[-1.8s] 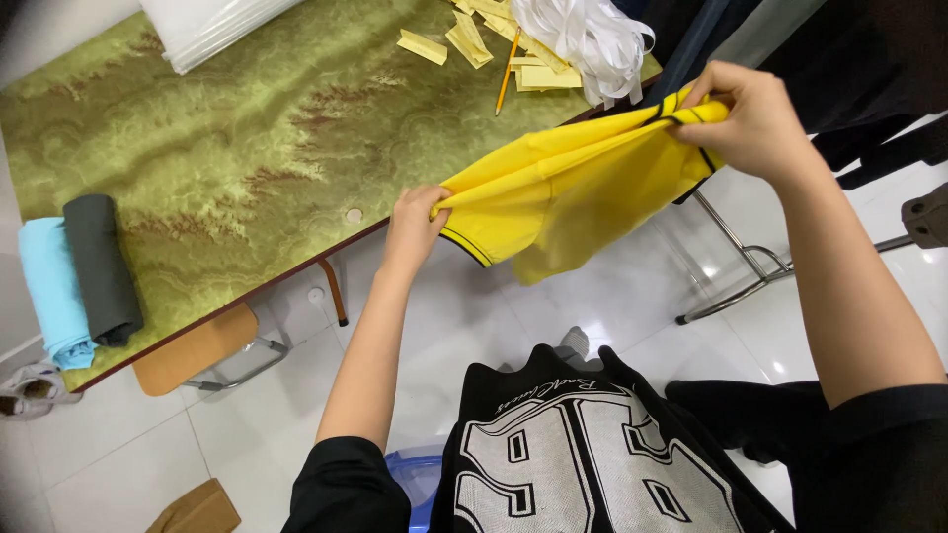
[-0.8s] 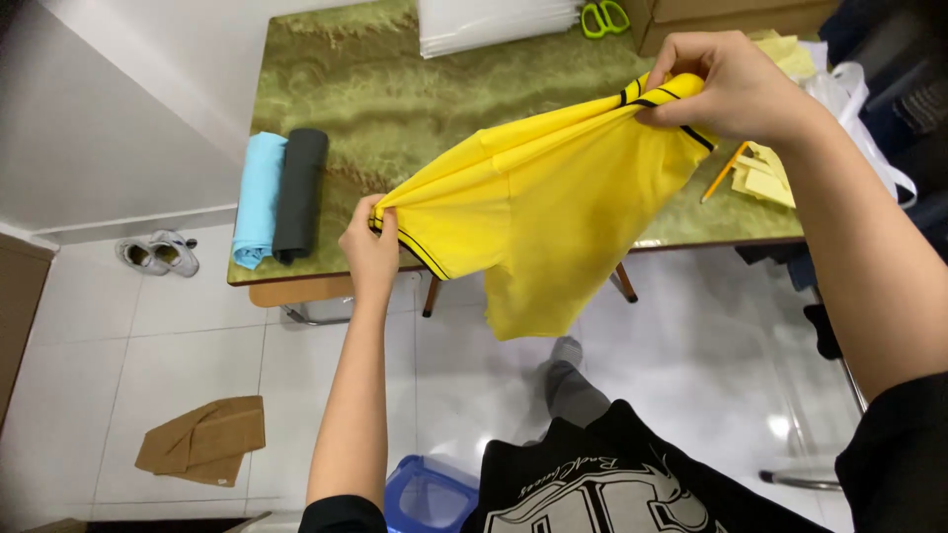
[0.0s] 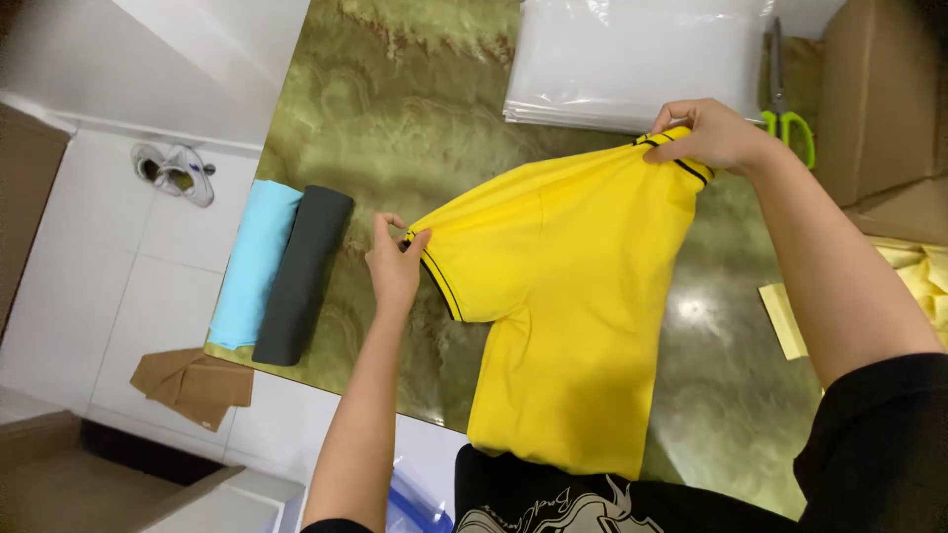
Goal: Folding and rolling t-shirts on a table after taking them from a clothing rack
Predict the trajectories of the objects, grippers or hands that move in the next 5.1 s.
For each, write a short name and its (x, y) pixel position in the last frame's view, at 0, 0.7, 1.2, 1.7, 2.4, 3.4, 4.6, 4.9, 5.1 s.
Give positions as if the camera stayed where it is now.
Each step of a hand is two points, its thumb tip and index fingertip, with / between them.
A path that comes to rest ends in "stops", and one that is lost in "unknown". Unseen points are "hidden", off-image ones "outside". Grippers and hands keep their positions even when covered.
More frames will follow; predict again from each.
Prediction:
yellow polo shirt with black trim: (570, 289) (561, 278) (556, 287) (561, 304) (578, 310) (579, 311) (574, 325) stops
left hand: (426, 231)/(402, 233) (446, 229)/(437, 227) (475, 273)/(451, 231) (472, 271)/(485, 223) (574, 305)/(589, 283) (544, 198)/(553, 191) (566, 230)/(558, 208) stops
right hand: (649, 160)/(658, 145) (597, 186)/(596, 161) (497, 273)/(517, 215) (545, 262)/(561, 226) (653, 228)/(664, 211) (665, 198)/(660, 200) (641, 249)/(662, 233) (626, 242)/(633, 206) (608, 259)/(614, 221)

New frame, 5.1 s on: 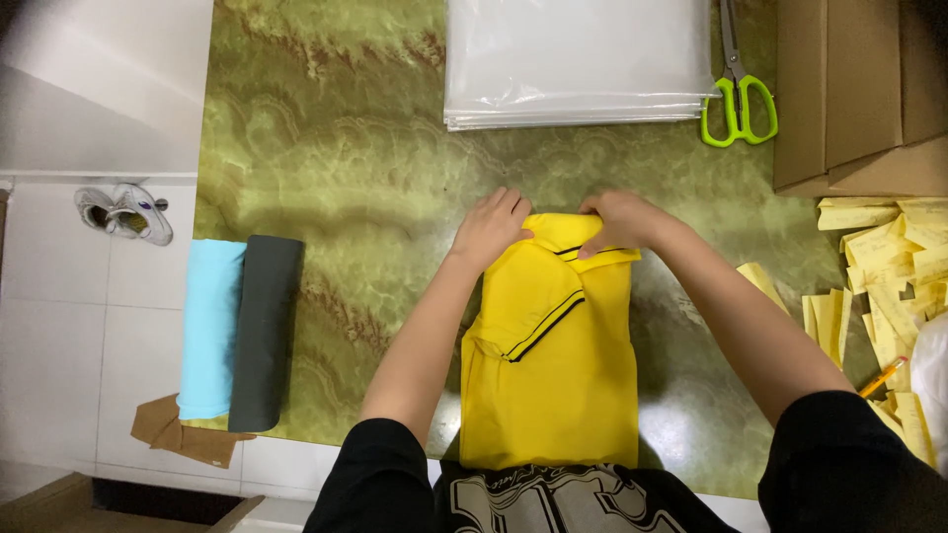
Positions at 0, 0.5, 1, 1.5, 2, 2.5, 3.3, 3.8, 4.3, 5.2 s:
yellow polo shirt with black trim: (551, 338) (548, 359) (551, 375) (552, 366) (551, 388) (553, 404) (547, 385) (549, 406) (539, 391) (535, 408)
left hand: (533, 236)/(521, 213) (507, 271)/(512, 273) (524, 283)/(531, 264) (524, 291)/(521, 261) (496, 323)/(520, 302) (490, 358)/(505, 348) (490, 324)/(482, 292) (494, 368)/(481, 344) (471, 342)/(484, 299) (476, 365)/(468, 342)
right hand: (578, 262)/(580, 217) (583, 272)/(580, 257) (584, 303)/(572, 279) (578, 302)/(587, 256) (597, 326)/(585, 286) (589, 364)/(580, 328) (575, 331)/(580, 284) (586, 374)/(577, 345) (565, 359)/(571, 301) (559, 370)/(570, 323)

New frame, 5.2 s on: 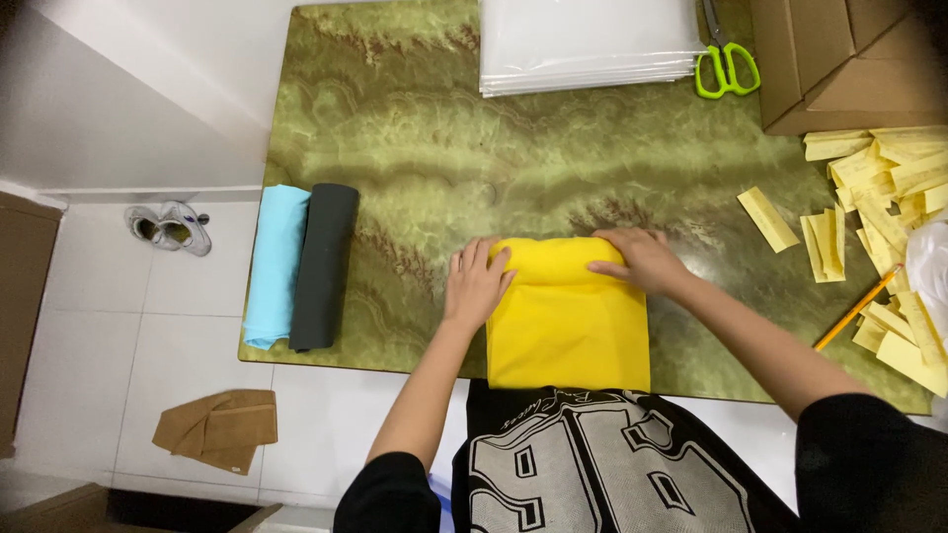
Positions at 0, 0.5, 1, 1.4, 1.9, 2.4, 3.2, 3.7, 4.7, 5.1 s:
yellow polo shirt with black trim: (567, 308) (563, 307) (568, 320) (570, 318) (566, 287) (561, 292) (571, 301) (579, 315) (551, 299) (524, 269)
left hand: (513, 271)/(505, 251) (507, 249)/(510, 209) (526, 291)/(518, 258) (530, 277)/(528, 236) (530, 217)/(528, 206) (530, 254)/(529, 227) (537, 295)/(531, 256) (556, 308)/(542, 284) (536, 317)/(530, 278) (513, 287)/(495, 266)
right hand: (588, 267)/(595, 236) (582, 259)/(583, 219) (586, 288)/(593, 246) (582, 287)/(590, 246) (581, 241)/(588, 194) (586, 246)/(596, 213) (603, 285)/(600, 244) (610, 289)/(577, 230) (578, 314)/(581, 266) (556, 283)/(535, 243)

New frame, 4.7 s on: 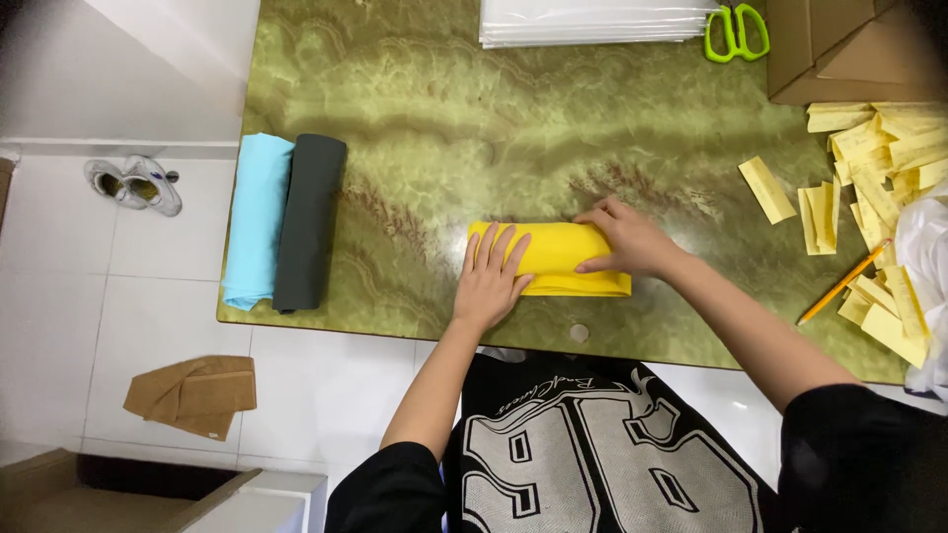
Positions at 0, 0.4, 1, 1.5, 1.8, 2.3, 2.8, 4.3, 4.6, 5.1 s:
yellow polo shirt with black trim: (551, 256) (528, 223) (521, 238) (367, 214) (361, 216) (343, 146) stops
left hand: (535, 274)/(530, 233) (511, 243)/(493, 221) (496, 277)/(510, 245) (362, 269)/(358, 225) (356, 269)/(349, 225) (411, 245)/(411, 198) (689, 285)/(714, 253) unknown
right hand: (576, 273)/(580, 224) (553, 242)/(534, 199) (534, 267)/(519, 242) (463, 271)/(448, 238) (468, 277)/(455, 243) (528, 282)/(523, 246) (799, 350)/(833, 326) unknown

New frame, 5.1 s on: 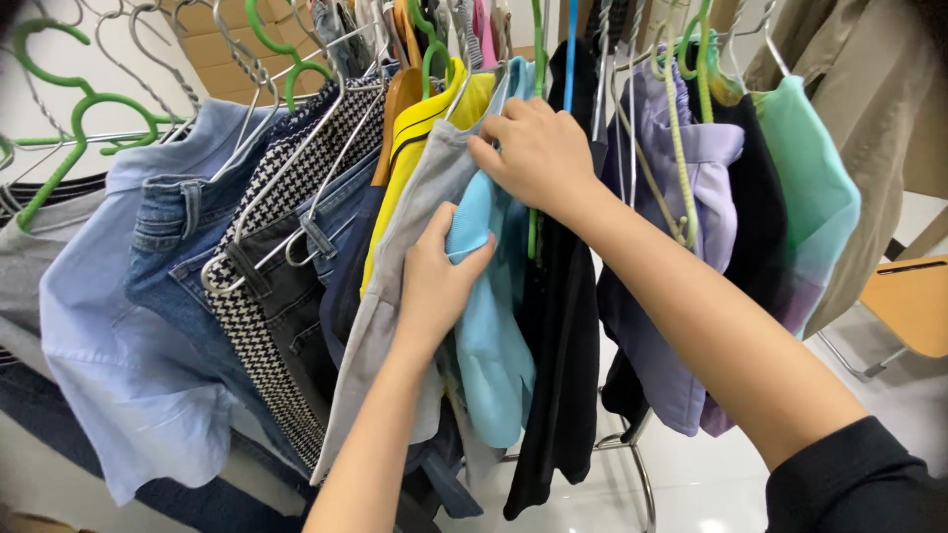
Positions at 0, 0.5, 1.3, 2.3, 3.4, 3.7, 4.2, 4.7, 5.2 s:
light blue polo shirt: (492, 281) (501, 279) (532, 321) (550, 390) outside outside outside outside outside
left hand: (492, 239)/(461, 244) (517, 302)/(501, 285) (528, 246)/(533, 255) (697, 404)/(666, 389) outside unknown
right hand: (473, 139)/(490, 142) (488, 128)/(491, 136) (530, 103)/(489, 150) (685, 378)/(682, 363) outside outside outside outside outside

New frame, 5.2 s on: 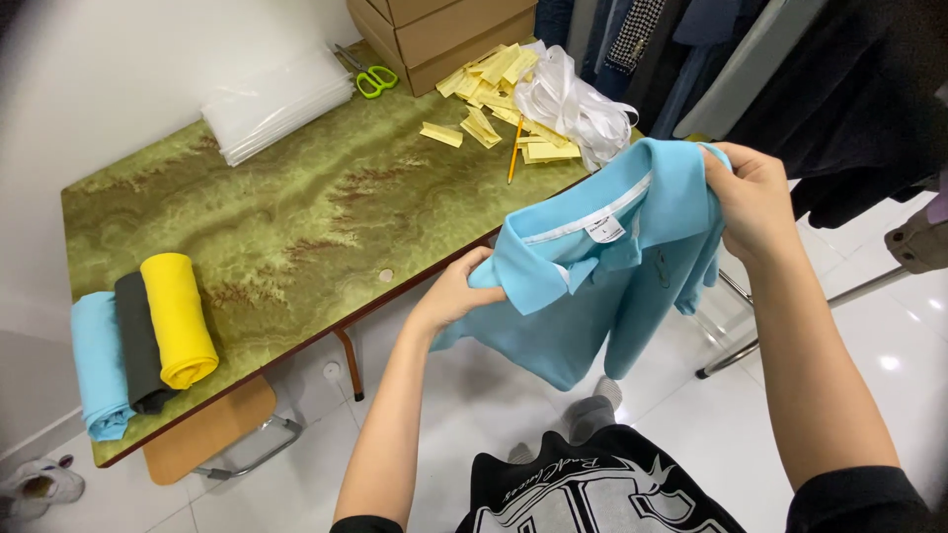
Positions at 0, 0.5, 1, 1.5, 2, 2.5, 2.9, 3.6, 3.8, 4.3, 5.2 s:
light blue polo shirt: (592, 274) (584, 275) (564, 292) (570, 279) (592, 272) (584, 275) (595, 272) (618, 280) (631, 266) (628, 241) (643, 247)
left hand: (510, 293)/(507, 269) (543, 250)/(510, 235) (569, 237)/(571, 225) (571, 235)/(566, 207) (585, 221)/(592, 207) (576, 216)/(582, 201) (559, 237)/(563, 203) (556, 293)/(588, 292) (547, 319)/(562, 325) (578, 350)/(571, 343) (557, 304)/(563, 303)
right hand: (695, 150)/(684, 153) (681, 175)/(668, 178) (589, 232)/(592, 230) (581, 238)/(571, 217) (600, 232)/(615, 175) (597, 235)/(606, 211) (624, 226)/(637, 205) (644, 223)/(658, 208) (668, 205)/(693, 189) (667, 183)/(697, 167) (686, 183)/(723, 165)

